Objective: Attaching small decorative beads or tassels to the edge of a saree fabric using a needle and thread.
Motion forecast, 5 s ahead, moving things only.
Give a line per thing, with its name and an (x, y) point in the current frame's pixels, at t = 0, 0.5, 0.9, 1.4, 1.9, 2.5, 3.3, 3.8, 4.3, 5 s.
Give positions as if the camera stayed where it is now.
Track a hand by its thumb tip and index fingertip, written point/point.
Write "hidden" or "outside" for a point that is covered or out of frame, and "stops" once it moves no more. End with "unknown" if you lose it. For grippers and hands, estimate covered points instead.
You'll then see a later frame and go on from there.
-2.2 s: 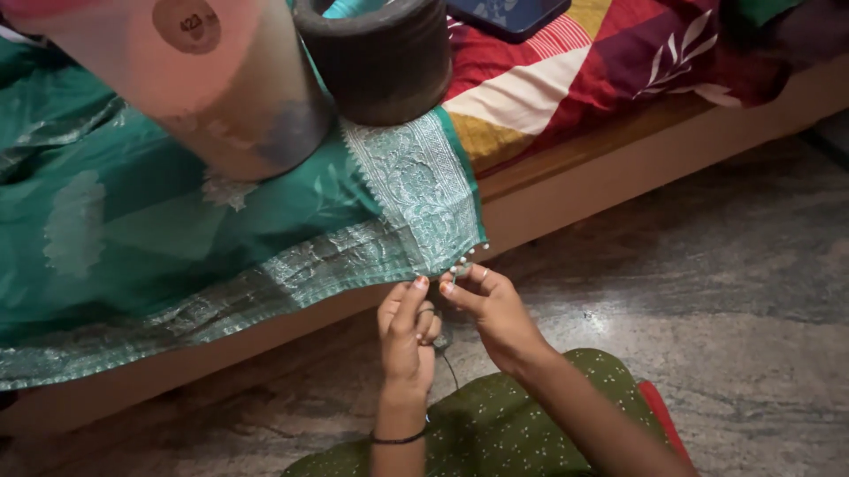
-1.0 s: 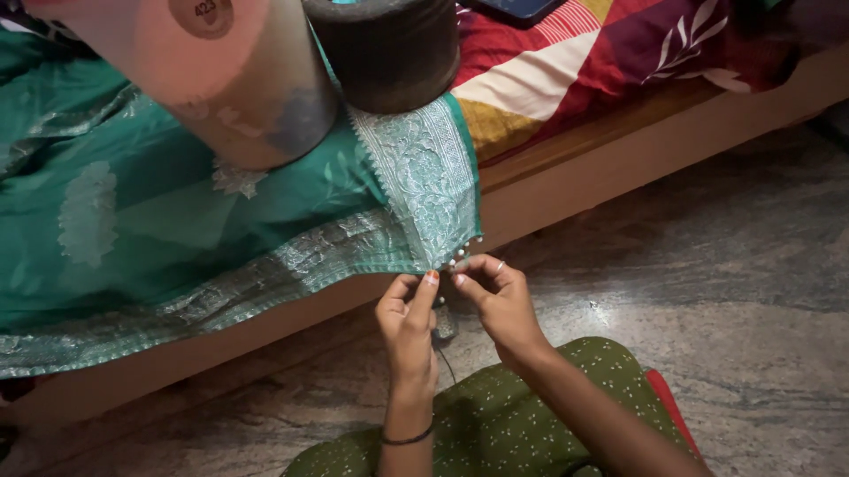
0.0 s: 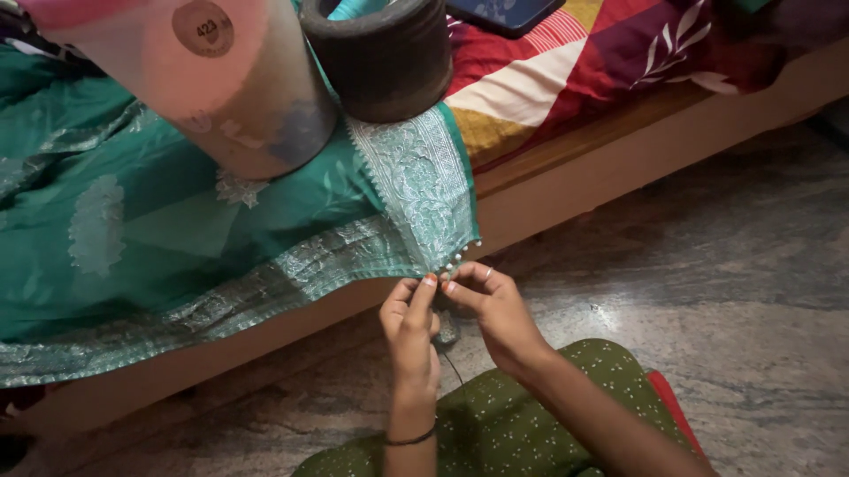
needle with green thread: (440, 280) (444, 280) (438, 270) (559, 335) (728, 400) (816, 463) (591, 295) (723, 376) (680, 350) (490, 331)
small white bead: (460, 293) (460, 293) (460, 293) (460, 293) (512, 290) (536, 297) (530, 269) (530, 285) (494, 298) outside
left hand: (427, 279)/(432, 284) (424, 275)/(430, 279) (433, 277)/(435, 270) (465, 304)/(468, 288) (464, 276)/(469, 265) (461, 275)/(465, 263) (466, 276)/(471, 265) (465, 273)/(473, 265) (451, 282)/(453, 275) (480, 351)/(470, 350)
right hand: (449, 285)/(448, 282) (454, 281)/(459, 274) (450, 263)/(451, 258) (563, 330)/(560, 333) (731, 392)/(740, 394) (802, 441)/(808, 433) (603, 302)/(602, 306) (732, 371)/(728, 372) (683, 349)/(687, 344) (502, 322)/(499, 320)

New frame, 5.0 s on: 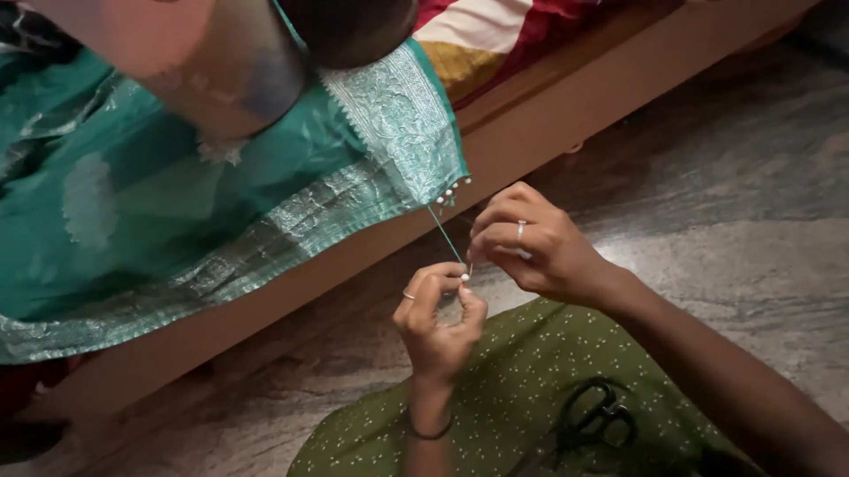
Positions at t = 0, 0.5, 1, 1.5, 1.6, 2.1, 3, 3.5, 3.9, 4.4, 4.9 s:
needle with green thread: (471, 264) (456, 258) (538, 267) (672, 297) (603, 271) (628, 291) (536, 344) (510, 292) (425, 240) (433, 238) (432, 229)
small white bead: (464, 277) (456, 269) (455, 269) (440, 259) (444, 257) (441, 258) (443, 235) (427, 221) (427, 226) (417, 217) (417, 217)
left hand: (465, 285)/(455, 285) (457, 284)/(451, 281) (446, 280)/(451, 278) (421, 285)/(426, 285) (422, 284)/(426, 285) (414, 284)/(420, 284) (437, 256)/(441, 253) (432, 236)/(436, 233) (434, 249)/(435, 253) (419, 246)/(417, 243) (418, 235)/(421, 236)
right hand: (483, 255)/(479, 252) (474, 264)/(464, 259) (559, 301)/(546, 288) (688, 314)/(677, 302) (616, 288)/(606, 273) (626, 291)/(626, 298) (551, 356)/(550, 350) (523, 306)/(522, 305) (437, 241)/(431, 239) (446, 234)/(443, 225) (445, 227)/(446, 221)

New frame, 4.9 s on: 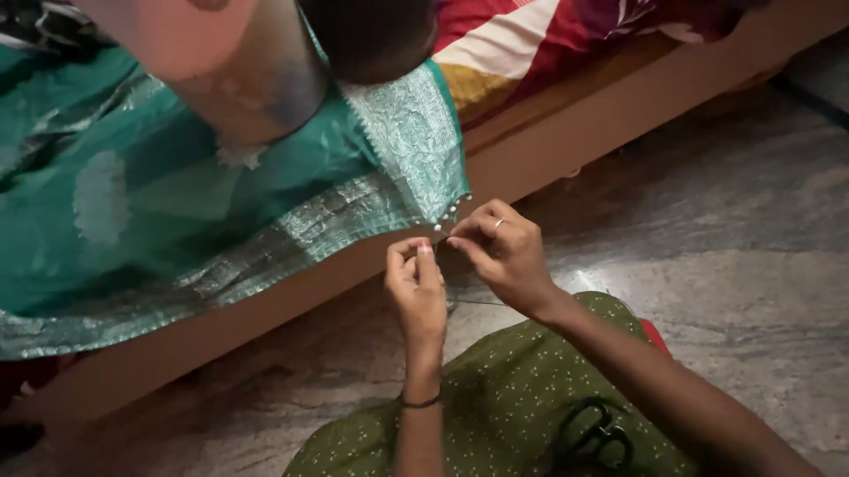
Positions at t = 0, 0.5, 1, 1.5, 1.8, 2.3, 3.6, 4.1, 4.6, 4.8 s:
needle with green thread: (442, 241) (445, 236) (443, 227) (456, 217) (461, 222) (448, 225) (453, 234) (458, 237) (453, 239) (451, 236)
left hand: (425, 246)/(428, 247) (432, 225)/(440, 239) (432, 216)/(440, 234) (451, 222)/(449, 212) (445, 227)/(446, 222) (440, 225)/(445, 225) (443, 233)/(452, 230) (445, 236)/(449, 238) (447, 238)/(450, 246) (433, 227)/(439, 248)
right hand: (454, 240)/(455, 233) (466, 241)/(458, 231) (460, 250)/(441, 234) (462, 206)/(459, 209) (467, 217)/(464, 199) (458, 230)/(453, 217) (469, 219)/(467, 226) (463, 241)/(458, 231) (464, 242)/(464, 235) (473, 246)/(459, 237)

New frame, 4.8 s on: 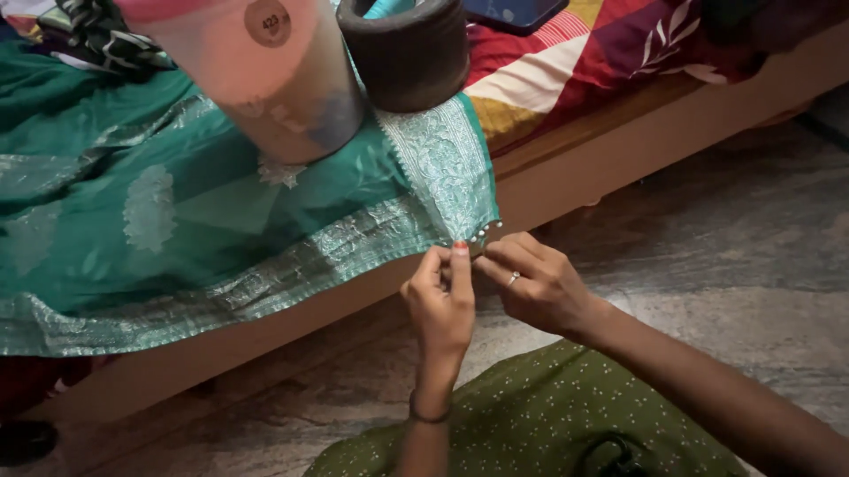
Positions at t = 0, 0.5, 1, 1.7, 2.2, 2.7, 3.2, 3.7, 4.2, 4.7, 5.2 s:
green saree with silver border: (287, 216) (287, 217) (286, 218) (287, 219) (287, 222) (289, 220) (285, 216) (285, 219) (269, 232) (262, 240) (265, 233)
needle with green thread: (475, 257) (470, 249) (480, 251) (474, 247) (471, 257) (456, 273) (474, 275) (464, 275) hidden hidden hidden
black-handled scissors: (609, 458) (609, 458) (609, 458) (609, 458) (609, 458) (609, 458) (609, 458) (609, 458) (609, 458) outside outside
small white bead: (468, 247) (468, 247) (468, 247) (468, 247) (468, 247) (468, 247) (467, 248) (491, 247) stops
left hand: (459, 248)/(462, 268) (458, 232)/(471, 260) (474, 255)/(471, 248) (464, 251)/(464, 248) (462, 258)/(463, 252) (453, 282)/(452, 281) (470, 277)/(471, 280) (442, 263)/(456, 254) (452, 252)/(456, 248) (445, 253)/(447, 255) (455, 266)/(457, 263)
right hand: (496, 268)/(483, 258) (497, 274)/(476, 261) (485, 248)/(482, 249) (482, 247)/(490, 233) (480, 262)/(477, 258) (493, 254)/(489, 261) (478, 247)/(475, 251) (489, 286)/(498, 270) outside outside outside

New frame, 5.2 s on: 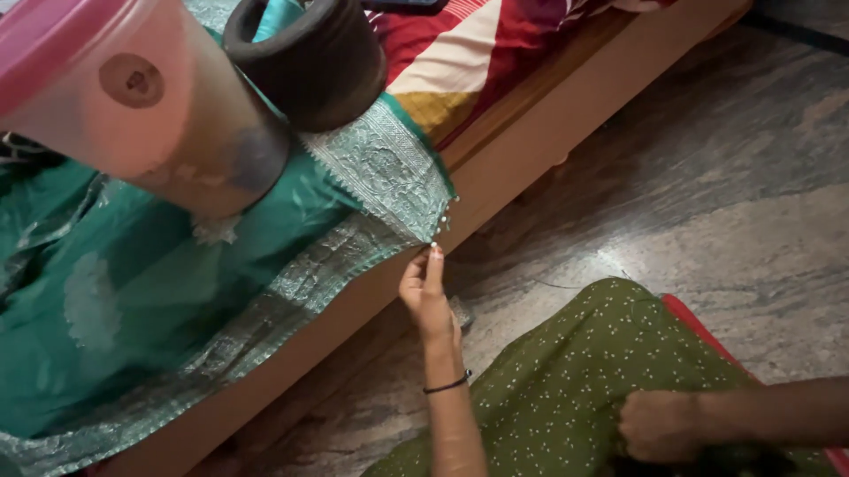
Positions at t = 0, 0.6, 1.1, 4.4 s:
green saree with silver border: (229, 273) (235, 271) (246, 273) (236, 242)
black-handled scissors: (618, 453) (560, 269) (550, 262) hidden
left hand: (433, 255)/(435, 252) (433, 268)/(434, 267) (436, 276)/(436, 277) unknown
right hand: (654, 449)/(659, 440) (609, 311)/(619, 294) (591, 299)/(596, 277) (623, 330)/(625, 336)

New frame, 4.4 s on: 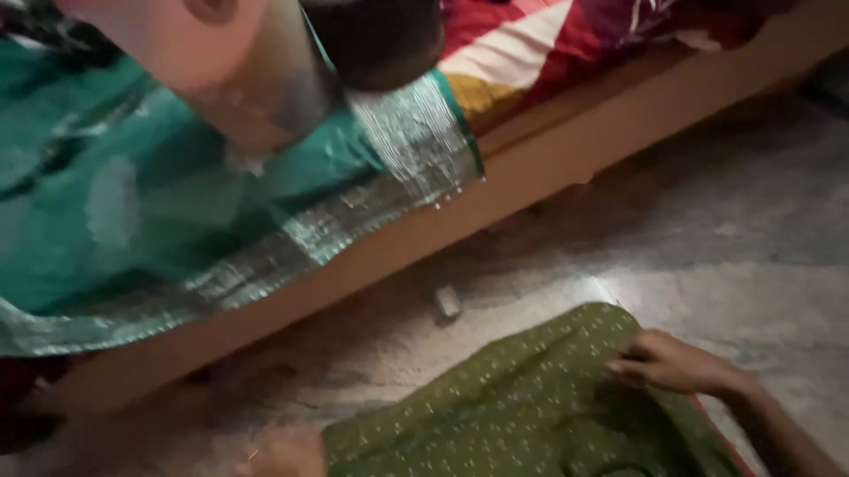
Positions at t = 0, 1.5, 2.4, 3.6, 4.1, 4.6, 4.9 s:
needle with green thread: hidden hidden hidden (467, 299) (465, 311) (581, 191) (513, 211)
small white bead: hidden hidden hidden (459, 293) (461, 309) (454, 264) hidden
right hand: (609, 370)/(608, 376) (650, 273)/(652, 277) (551, 296)/(561, 296) (480, 304)/(470, 290) (472, 311)/(462, 290) (578, 194)/(576, 193) (527, 212)/(524, 200)

